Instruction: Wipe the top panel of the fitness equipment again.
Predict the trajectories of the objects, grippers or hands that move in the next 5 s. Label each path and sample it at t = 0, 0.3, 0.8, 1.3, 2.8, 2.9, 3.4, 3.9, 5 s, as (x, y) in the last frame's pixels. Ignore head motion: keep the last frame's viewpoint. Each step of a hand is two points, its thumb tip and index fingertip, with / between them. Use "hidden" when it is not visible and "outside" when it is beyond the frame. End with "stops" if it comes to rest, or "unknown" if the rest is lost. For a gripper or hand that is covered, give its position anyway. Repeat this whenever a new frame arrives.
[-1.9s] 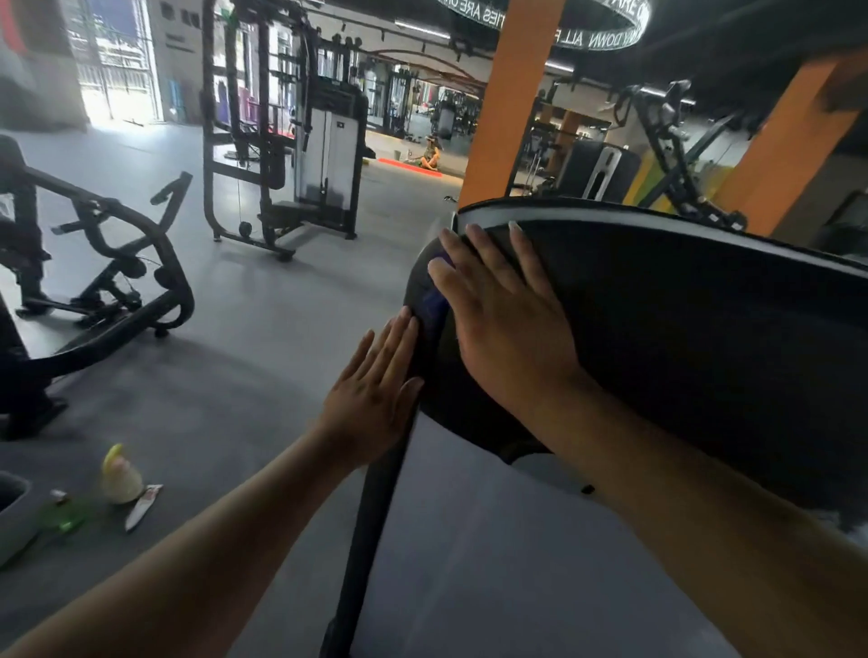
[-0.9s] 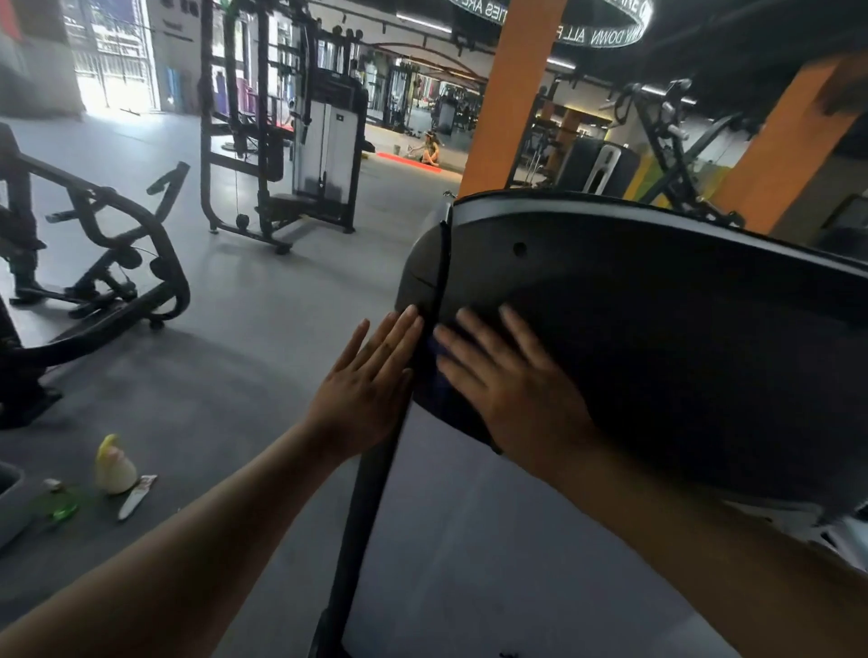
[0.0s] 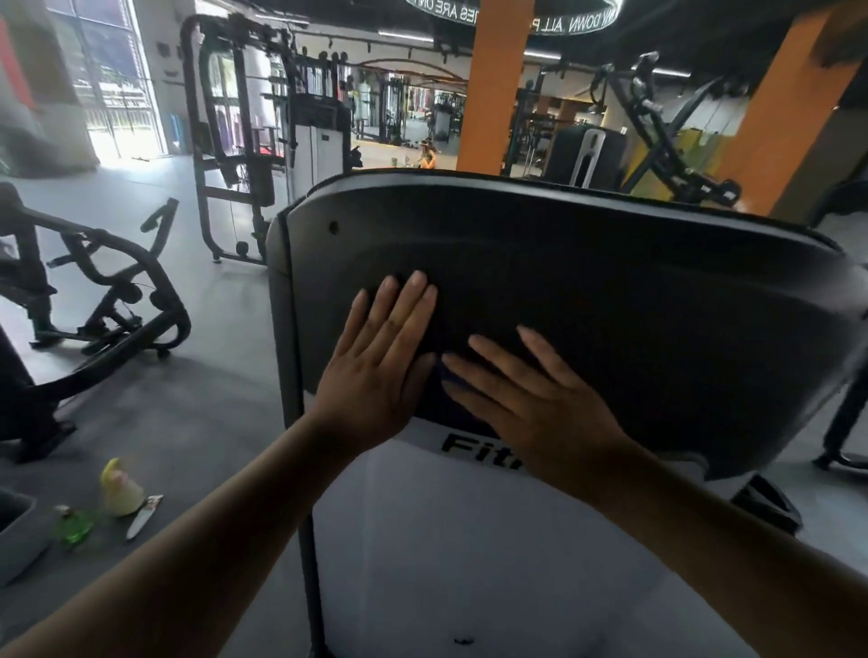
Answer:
dark blue cleaning cloth: (458, 369) (509, 355) (580, 362) (659, 347) (750, 364) (766, 383) (853, 321) (795, 404) (856, 354)
left hand: (423, 348)/(415, 290) (479, 344)/(474, 282) (554, 335)/(555, 268) (597, 355)/(597, 283) (734, 364)/(759, 299) (748, 368)/(775, 303) (793, 359)/(817, 291) (796, 372)/(829, 310) (849, 374)/outside
right hand: (505, 403)/(453, 363) (547, 382)/(514, 334) (619, 393)/(586, 357) (675, 370)/(674, 322) (764, 396)/(757, 359) (788, 407)/(770, 381) (838, 353)/outside (805, 427)/(807, 414) (842, 377)/outside

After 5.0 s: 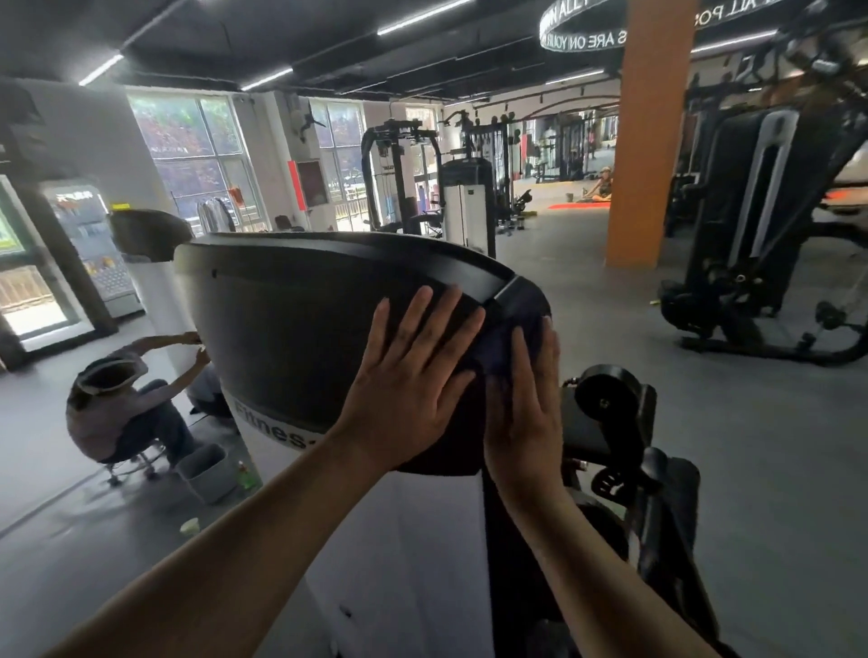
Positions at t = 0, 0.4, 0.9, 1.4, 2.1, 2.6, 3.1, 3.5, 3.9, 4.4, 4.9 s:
dark blue cleaning cloth: (502, 350) (538, 354) (535, 374) (546, 441) (474, 305) (351, 254) (318, 240) (295, 237) (254, 234) (188, 316) (183, 345)
left hand: (464, 367)/(464, 305) (479, 375)/(494, 321) (476, 375)/(488, 320) (488, 407)/(498, 355) (375, 361)/(354, 307) (318, 328)/(283, 276) (277, 320)/(239, 274) (254, 312)/(215, 268) (209, 292)/(183, 256) (208, 344)/(186, 308) (191, 357)/(188, 328)
right hand: (496, 375)/(527, 327) (517, 375)/(546, 335) (518, 392)/(541, 359) (534, 449)/(547, 430) (451, 328)/(479, 283) (338, 289)/(342, 240) (300, 272)/(303, 231) (277, 289)/(279, 236) (239, 283)/(242, 238) (192, 341)/(185, 308) (186, 357)/(190, 336)

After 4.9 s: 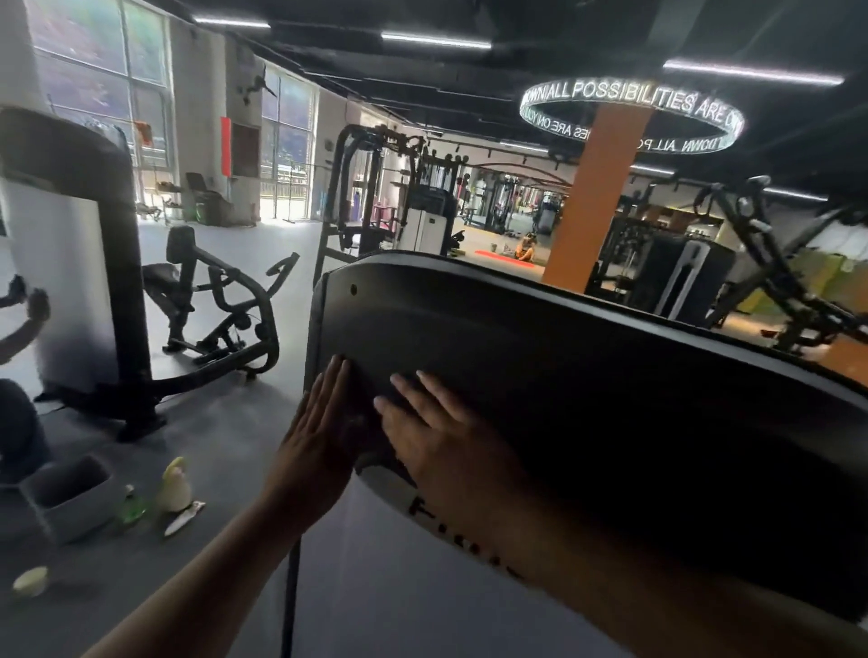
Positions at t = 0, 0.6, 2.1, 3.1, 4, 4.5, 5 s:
dark blue cleaning cloth: (385, 411) (356, 438) (337, 520) (395, 537) outside outside outside
left hand: (357, 420)/(339, 369) (338, 422)/(327, 370) (321, 476)/(314, 428) (375, 547)/(367, 489) outside/(588, 602) outside/(659, 624) outside/(702, 653)
right hand: (402, 436)/(388, 396) (365, 474)/(356, 424) (343, 566)/(321, 514) (422, 577)/(392, 523) outside outside/(664, 654) outside

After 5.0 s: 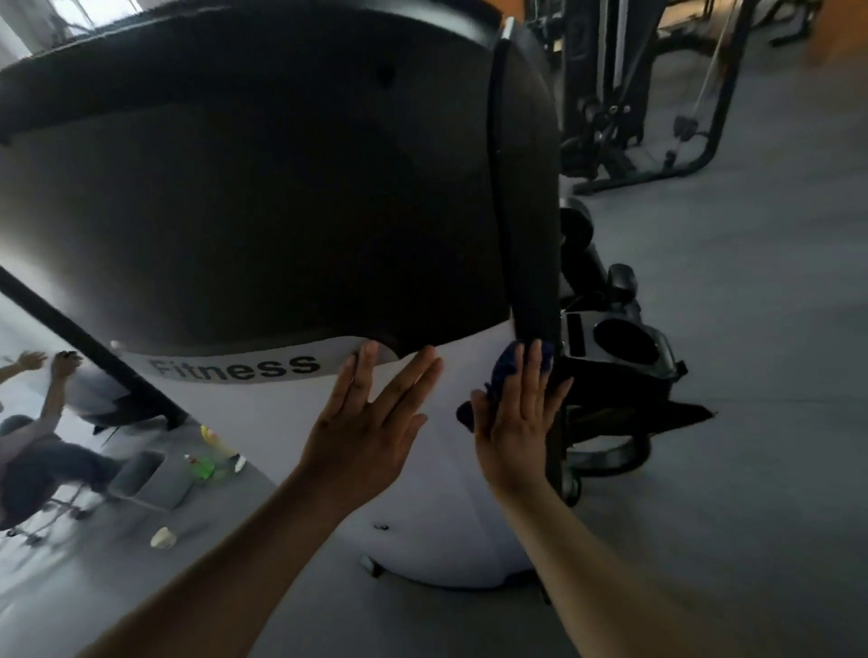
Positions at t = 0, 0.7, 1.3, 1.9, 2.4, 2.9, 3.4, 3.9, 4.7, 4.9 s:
dark blue cleaning cloth: (505, 380) (502, 422) (521, 422) (537, 440) (527, 474) (527, 481) (528, 497) (522, 528) (534, 551) (537, 558)
left hand: (418, 410)/(421, 358) (422, 424)/(451, 389) (437, 455)/(470, 420) (460, 464)/(496, 435) (465, 468)/(505, 441) (482, 493)/(516, 464) (484, 511)/(516, 483) (483, 529)/(512, 504) (498, 556)/(519, 541) (497, 564)/(517, 552)
right hand: (485, 384)/(522, 344) (508, 418)/(542, 405) (506, 431)/(536, 417) (525, 450)/(549, 432) (533, 474)/(553, 460) (528, 485)/(550, 476) (525, 505)/(544, 495) (535, 530)/(551, 525) (542, 550)/(559, 545) (541, 553)/(560, 548)

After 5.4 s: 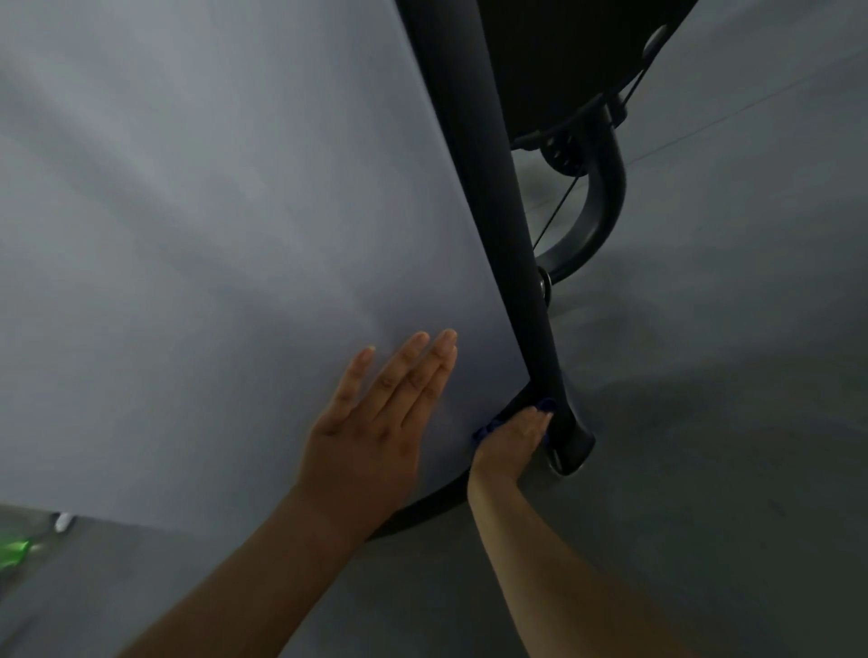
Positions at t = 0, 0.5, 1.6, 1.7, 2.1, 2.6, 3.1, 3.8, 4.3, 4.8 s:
dark blue cleaning cloth: (513, 417) (486, 346) (237, 189) (228, 71) outside hidden hidden hidden hidden hidden
left hand: (406, 408)/(439, 345) (398, 367)/(419, 300) (103, 254)/outside (98, 245)/outside (101, 247)/outside unknown
right hand: (528, 414)/(542, 412) (489, 339)/(522, 316) (244, 265)/(175, 180) (224, 161)/(185, 28) outside unknown

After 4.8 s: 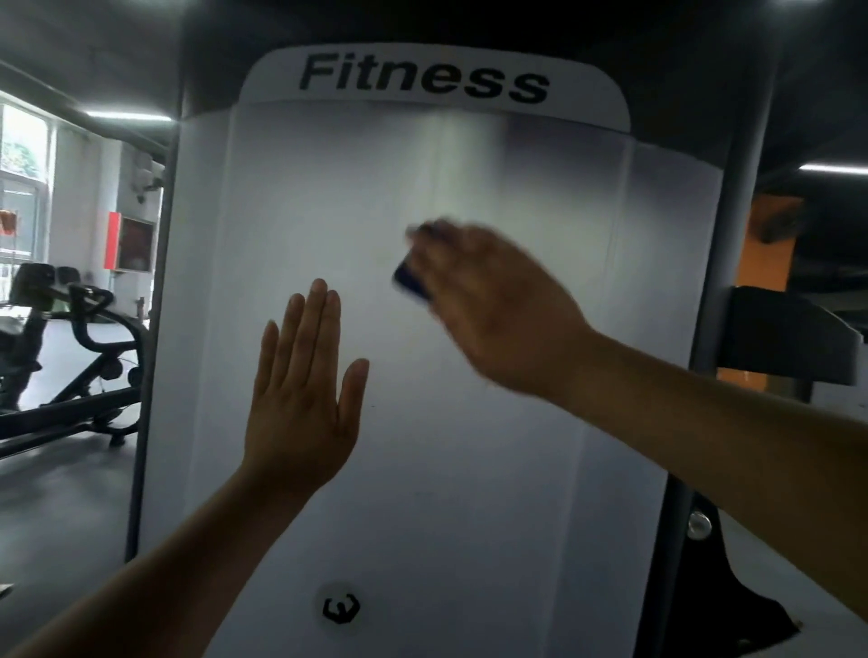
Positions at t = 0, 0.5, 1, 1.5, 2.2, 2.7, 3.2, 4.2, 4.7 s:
dark blue cleaning cloth: (422, 266) (348, 339) (306, 336) (276, 316) (228, 428) (207, 407) (192, 408) (287, 502) (300, 644)
left hand: (356, 363)/(326, 300) (328, 387)/(294, 328) (297, 399)/(262, 343) (271, 442)/(232, 388) (249, 518)/(201, 470) (235, 562)/(186, 511) (231, 572)/(186, 520) (244, 587)/(208, 531) (263, 593)/(226, 533)
right hand: (430, 296)/(413, 243) (364, 364)/(329, 318) (324, 355)/(291, 314) (286, 335)/(268, 300) (239, 445)/(211, 412) (212, 429)/(199, 395) (192, 436)/(184, 398) (303, 531)/(276, 482) (322, 654)/(288, 615)

